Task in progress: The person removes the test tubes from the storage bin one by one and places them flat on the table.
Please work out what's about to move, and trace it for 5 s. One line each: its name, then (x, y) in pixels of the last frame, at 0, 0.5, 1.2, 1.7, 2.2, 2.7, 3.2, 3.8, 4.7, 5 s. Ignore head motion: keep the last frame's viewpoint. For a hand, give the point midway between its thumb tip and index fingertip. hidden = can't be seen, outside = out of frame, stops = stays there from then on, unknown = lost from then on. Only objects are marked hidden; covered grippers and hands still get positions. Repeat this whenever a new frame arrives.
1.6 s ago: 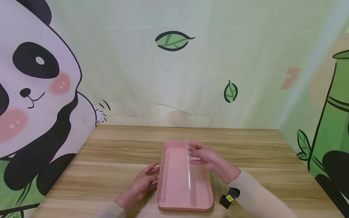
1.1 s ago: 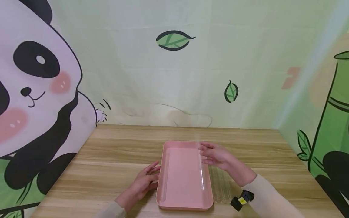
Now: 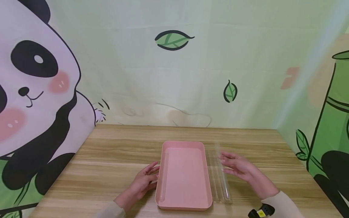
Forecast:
clear glass test tube: (222, 171) (227, 174) (229, 174) stops
right hand: (216, 154) (221, 157) (221, 159) (222, 159) (221, 160) (221, 160) (221, 159) (221, 157) (226, 148) (222, 142)

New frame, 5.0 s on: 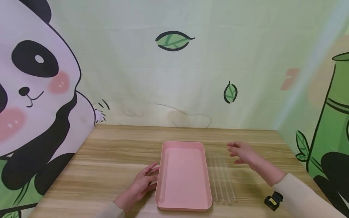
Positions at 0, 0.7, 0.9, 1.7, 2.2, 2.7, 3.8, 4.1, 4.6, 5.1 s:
clear glass test tube: (164, 176) (164, 176) (164, 176) (164, 176) (164, 176) (164, 176) (164, 176) (164, 175) (166, 173) (167, 168)
right hand: (222, 143) (200, 145) (195, 145) (177, 149) (171, 153) (168, 156) (164, 159) (164, 158) (167, 155) (167, 151)

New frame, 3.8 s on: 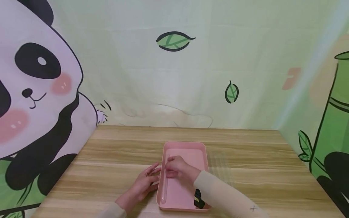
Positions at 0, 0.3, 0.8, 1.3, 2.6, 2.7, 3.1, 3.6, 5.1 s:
clear glass test tube: (166, 176) (165, 176) (168, 174) (169, 168) (185, 157) (188, 157) (196, 158) (206, 160) (236, 170)
right hand: (165, 159) (166, 158) (168, 156) (168, 151) (184, 141) (186, 141) (192, 142) (202, 142) (228, 152)

